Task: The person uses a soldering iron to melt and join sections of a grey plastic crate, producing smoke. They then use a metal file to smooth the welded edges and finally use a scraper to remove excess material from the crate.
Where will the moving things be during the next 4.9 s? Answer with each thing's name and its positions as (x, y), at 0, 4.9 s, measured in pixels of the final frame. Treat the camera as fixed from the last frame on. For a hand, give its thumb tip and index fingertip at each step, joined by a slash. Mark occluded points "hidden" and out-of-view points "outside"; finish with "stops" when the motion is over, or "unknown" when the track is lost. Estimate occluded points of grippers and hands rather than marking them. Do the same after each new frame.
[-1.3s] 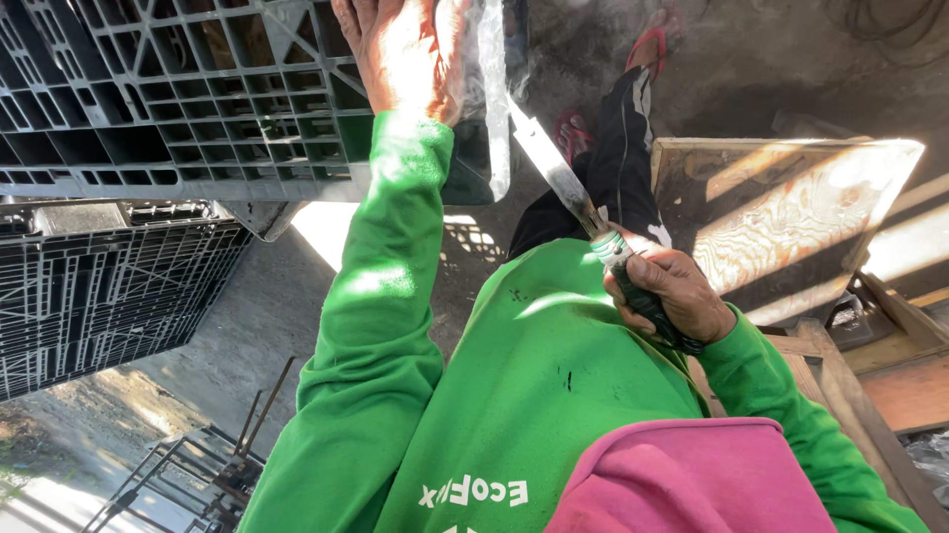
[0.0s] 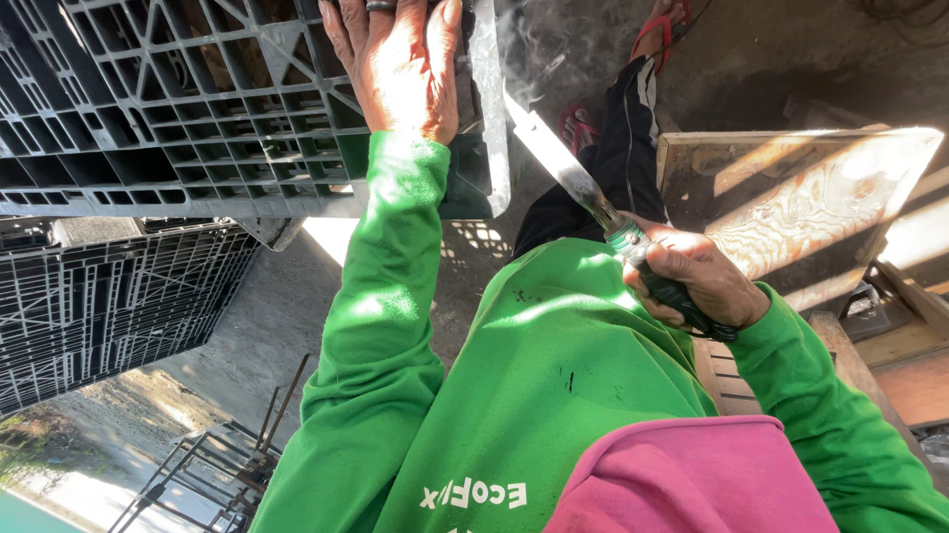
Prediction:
soldering iron with green handle: (612, 224) (625, 179)
left hand: (454, 6)/outside (458, 38)/(453, 49)
right hand: (659, 250)/(631, 280) (653, 240)/(650, 177)

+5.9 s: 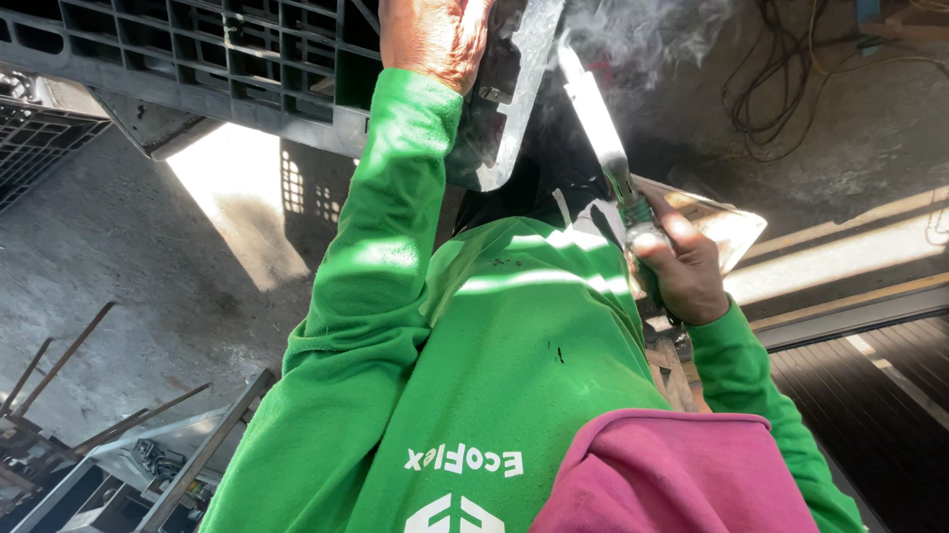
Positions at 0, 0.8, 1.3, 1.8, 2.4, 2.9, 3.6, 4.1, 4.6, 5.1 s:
soldering iron with green handle: (626, 195) (632, 252) (623, 257) (640, 227) (631, 221) (654, 181) (652, 211) (666, 167) (663, 171) (658, 181)
left hand: outside outside outside outside outside/(490, 1) outside/(481, 12) outside outside/(488, 3) outside/(480, 0) outside/(481, 13)
right hand: (652, 242)/(644, 195) (668, 283)/(614, 272) (660, 286)/(606, 275) (665, 284)/(634, 260) (646, 295)/(659, 230) (684, 269)/(692, 183) (686, 281)/(684, 196) (697, 252)/(694, 156) (700, 259)/(694, 173) (699, 271)/(693, 187)

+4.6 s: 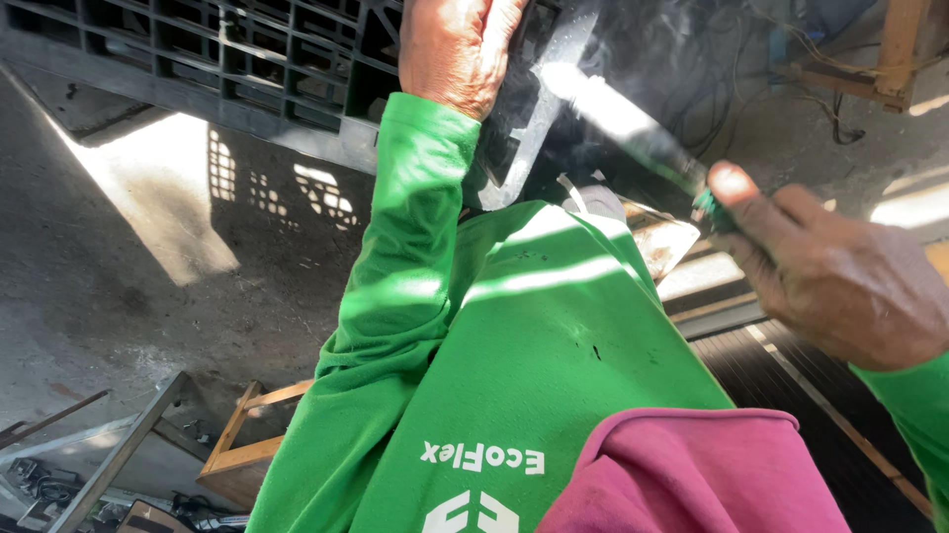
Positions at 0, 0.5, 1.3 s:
soldering iron with green handle: (687, 175) (678, 185) (679, 199)
right hand: (724, 261)/(719, 177) (720, 273)/(713, 190) (705, 282)/(710, 198)

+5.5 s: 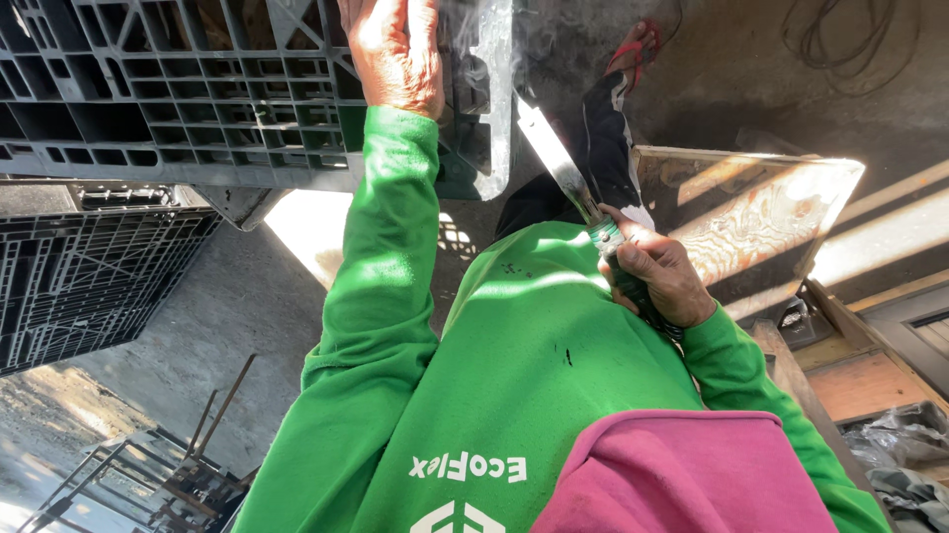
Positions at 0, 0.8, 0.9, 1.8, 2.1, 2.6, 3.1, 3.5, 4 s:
soldering iron with green handle: (592, 213) (588, 199) (590, 200) (595, 207) (607, 189) (642, 135) (631, 189) (650, 135) outside
right hand: (627, 249)/(604, 272) (619, 238)/(601, 198) (624, 240)/(602, 200) (630, 246)/(607, 238) (627, 249)/(629, 188) (664, 208)/(657, 140) (668, 261)/(645, 190) (643, 215)/(669, 138) outside

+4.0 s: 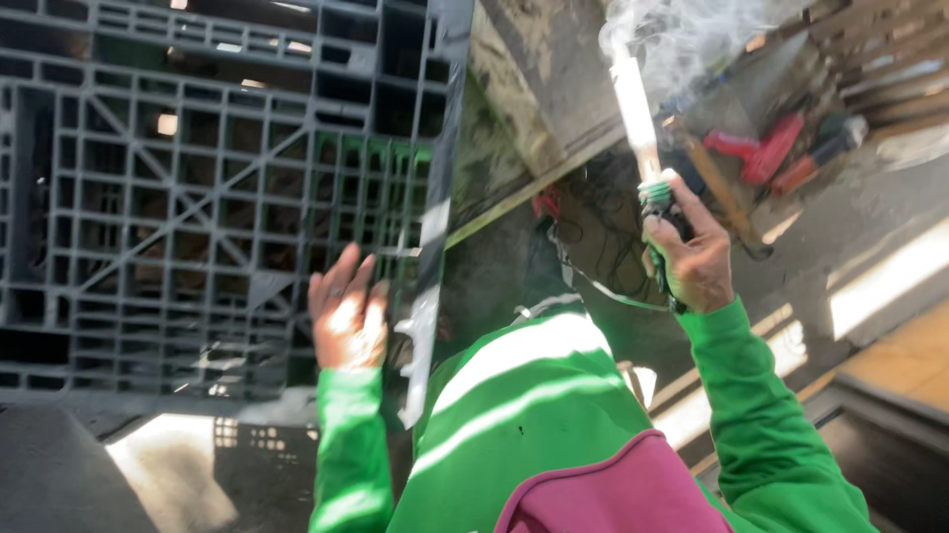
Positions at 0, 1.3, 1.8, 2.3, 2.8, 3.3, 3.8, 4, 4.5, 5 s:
soldering iron with green handle: (649, 167) outside outside outside stops
bunch of green plastic scraps: hidden hidden outside outside outside outside outside outside outside (583, 245)
left hand: (383, 288)/(371, 265) outside outside outside outside outside outside outside outside (594, 226)/(554, 226)
right hand: (649, 221)/(660, 174) outside outside outside outside outside outside outside outside (580, 213)/(567, 214)

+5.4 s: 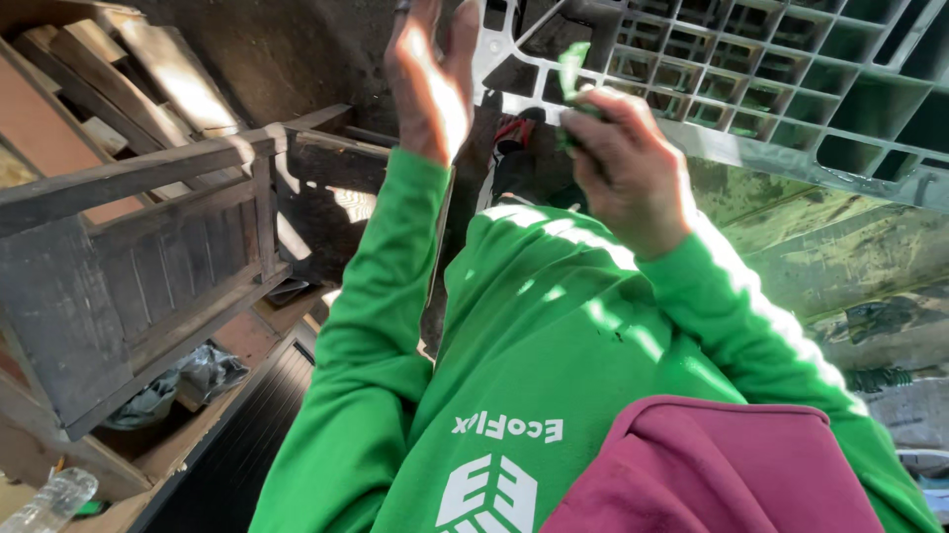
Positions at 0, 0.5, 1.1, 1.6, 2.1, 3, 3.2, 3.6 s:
bunch of green plastic scraps: (578, 101) (545, 84) (616, 78) (692, 63) (650, 61) outside outside outside
left hand: (469, 11)/outside outside (552, 3)/outside outside (570, 9)/outside outside outside outside
right hand: (580, 152)/(572, 117) (574, 141)/(545, 107) (623, 139)/(610, 95) (630, 132)/(633, 86) (638, 139)/(622, 103) outside outside outside

